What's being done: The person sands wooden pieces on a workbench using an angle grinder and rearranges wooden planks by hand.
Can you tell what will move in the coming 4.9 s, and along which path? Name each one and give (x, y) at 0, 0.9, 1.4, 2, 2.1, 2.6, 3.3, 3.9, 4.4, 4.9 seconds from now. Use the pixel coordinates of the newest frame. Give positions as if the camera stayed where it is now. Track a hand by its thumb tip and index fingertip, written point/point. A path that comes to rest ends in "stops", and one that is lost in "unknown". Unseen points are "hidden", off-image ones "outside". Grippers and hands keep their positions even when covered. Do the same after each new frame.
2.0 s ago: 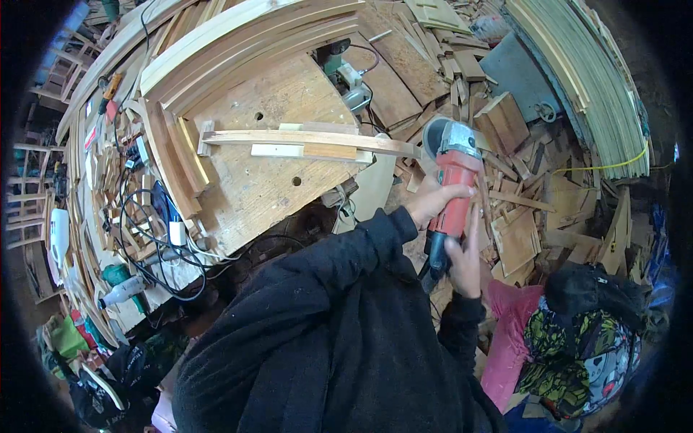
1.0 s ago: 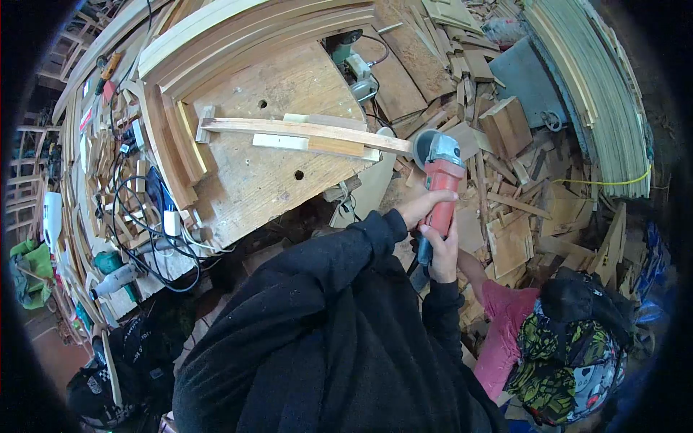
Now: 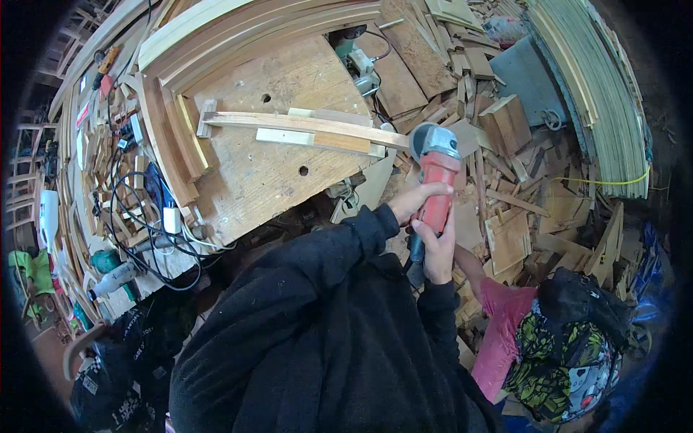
red angle grinder: (436, 180) (446, 183) (457, 194) (455, 196) (454, 197) (432, 180) (437, 179) (461, 195) (455, 183) (464, 187)
left hand: (448, 190)/(446, 182) (459, 198)/(453, 179) (464, 219)/(458, 183) (423, 192)/(423, 170) (351, 126)/(345, 109) (289, 90)/(276, 82) stops
right hand: (421, 222)/(444, 197) (416, 226)/(454, 197) (427, 220)/(440, 203) (442, 211)/(454, 194) (438, 209)/(456, 190) (413, 198)/(453, 171) (424, 199)/(449, 169) (455, 203)/(460, 191) (445, 199)/(461, 174) (456, 202)/(465, 182)

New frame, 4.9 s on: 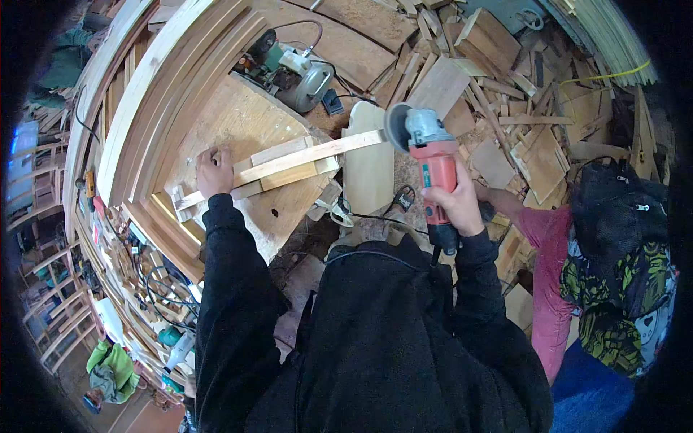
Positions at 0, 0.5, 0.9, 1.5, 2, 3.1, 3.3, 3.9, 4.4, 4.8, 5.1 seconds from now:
red angle grinder: (435, 166) (439, 160) (421, 165) (432, 158) (441, 162) (435, 158) (434, 159) (434, 156) (411, 161) (421, 161) (398, 166)
right hand: (428, 190)/(437, 157) (427, 185)/(441, 146) (414, 195)/(437, 146) (424, 185)/(439, 144) (433, 182)/(441, 154) (432, 178)/(436, 151) (426, 181)/(434, 151) (428, 176)/(435, 148) (406, 192)/(416, 147) (411, 188)/(423, 150) (389, 196)/(405, 151)

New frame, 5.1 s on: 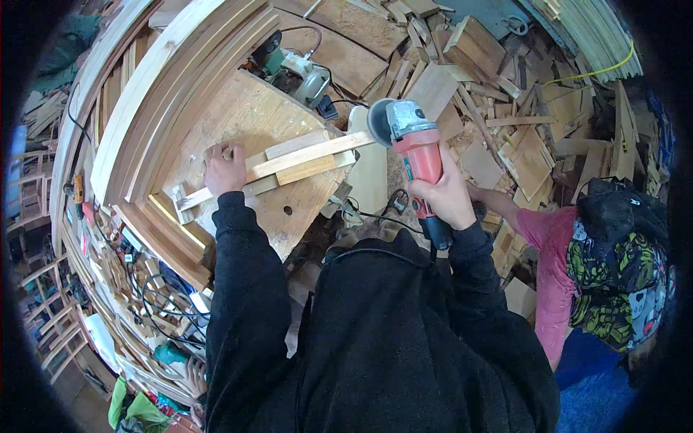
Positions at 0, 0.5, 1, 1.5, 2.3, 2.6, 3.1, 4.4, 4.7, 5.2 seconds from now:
red angle grinder: (420, 155) (421, 156) (432, 156) (436, 154) (430, 168) (442, 164) (424, 169) (453, 166) (436, 166) (444, 156)
right hand: (414, 182)/(425, 141) (413, 183)/(424, 146) (421, 182)/(430, 146) (425, 177)/(433, 146) (419, 194)/(430, 160) (432, 184)/(440, 157) (418, 196)/(438, 151) (448, 186)/(448, 165) (430, 193)/(444, 154) (440, 178)/(443, 152)

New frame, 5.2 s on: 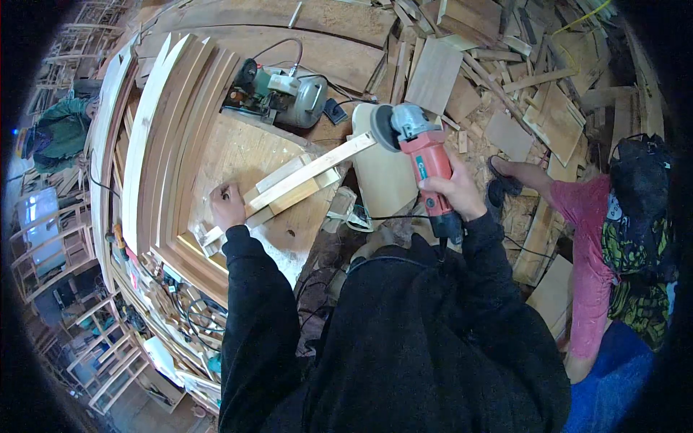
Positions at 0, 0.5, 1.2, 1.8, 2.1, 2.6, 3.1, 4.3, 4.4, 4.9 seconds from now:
red angle grinder: (427, 155) (427, 151) (419, 152) (450, 164) (427, 180) (370, 196) (410, 173) (414, 180) (393, 179) (373, 180)
left hand: (232, 184)/(227, 186) (232, 184)/(227, 186) (232, 183)/(227, 186) (224, 186)/(220, 185) (354, 224)/(355, 208) (376, 206)/(389, 190) (420, 184)/(430, 179) (433, 198)/(435, 169) (413, 195)/(420, 171) (388, 185)/(400, 170)
right hand: (423, 182)/(427, 149) (423, 178)/(426, 145) (419, 184)/(420, 145) (446, 186)/(445, 163) (420, 213)/(428, 172) (372, 232)/(396, 171) (408, 209)/(427, 155) (413, 242)/(448, 166) (404, 256)/(436, 180) (389, 248)/(405, 190)

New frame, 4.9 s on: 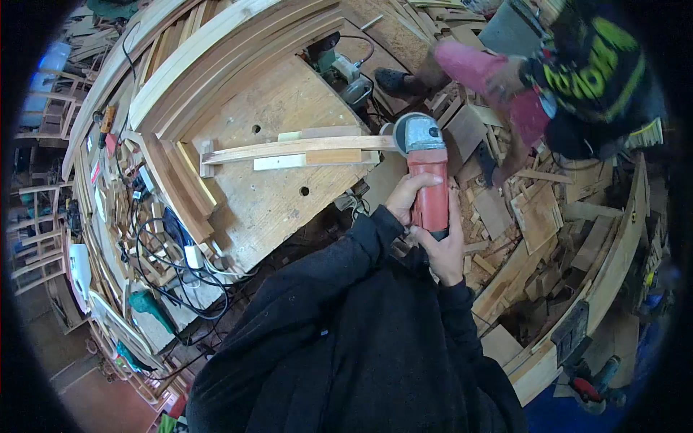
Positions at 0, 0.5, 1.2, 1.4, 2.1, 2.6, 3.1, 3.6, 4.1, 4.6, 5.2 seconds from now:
red angle grinder: (427, 170) (432, 166) (444, 169) (427, 166) (465, 170) (472, 178) (442, 173) (463, 174) (470, 181) (451, 180) (450, 175)
left hand: (438, 178)/(444, 174) (445, 170)/(449, 170) (456, 174)/(456, 176) (441, 172)/(442, 172) (476, 175)/(468, 175) (478, 184)/(470, 185) (454, 180)/(451, 178) (474, 181)/(468, 179) (479, 189)/(472, 187) (463, 189)/(456, 188) (458, 184)/(455, 183)
right hand: (418, 229)/(448, 188) (423, 223)/(453, 183) (431, 223)/(456, 189) (418, 224)/(444, 185) (467, 215)/(470, 189) (471, 221)/(477, 196) (433, 230)/(456, 192) (461, 221)/(467, 193) (465, 226)/(471, 201) (443, 230)/(453, 202) (438, 227)/(455, 197)

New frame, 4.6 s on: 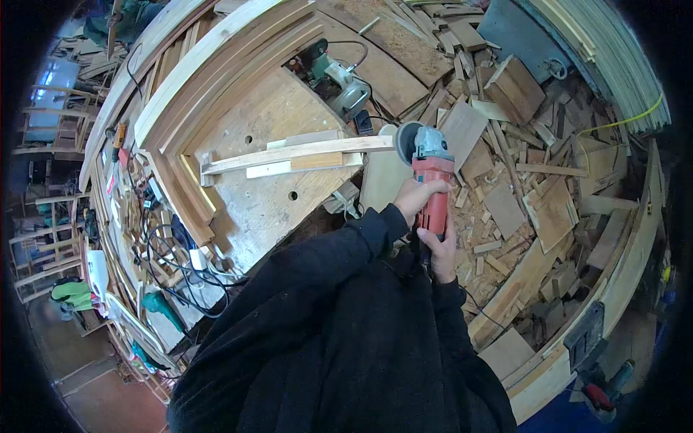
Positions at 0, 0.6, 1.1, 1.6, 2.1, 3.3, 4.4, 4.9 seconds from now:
red angle grinder: (432, 176) (429, 172) (429, 174) (451, 176) (427, 169) (428, 158) (413, 159) (425, 159)
left hand: (445, 185)/(441, 186) (438, 180)/(438, 180) (436, 180)/(437, 179) (460, 181)/(452, 176) (437, 177)/(435, 177) (440, 161)/(438, 164) (425, 161)/(427, 164) (437, 165)/(436, 165)
right hand: (422, 229)/(436, 200) (415, 226)/(437, 195) (420, 229)/(444, 192) (453, 220)/(456, 194) (424, 227)/(445, 190) (428, 215)/(447, 176) (408, 218)/(435, 177) (419, 214)/(437, 182)

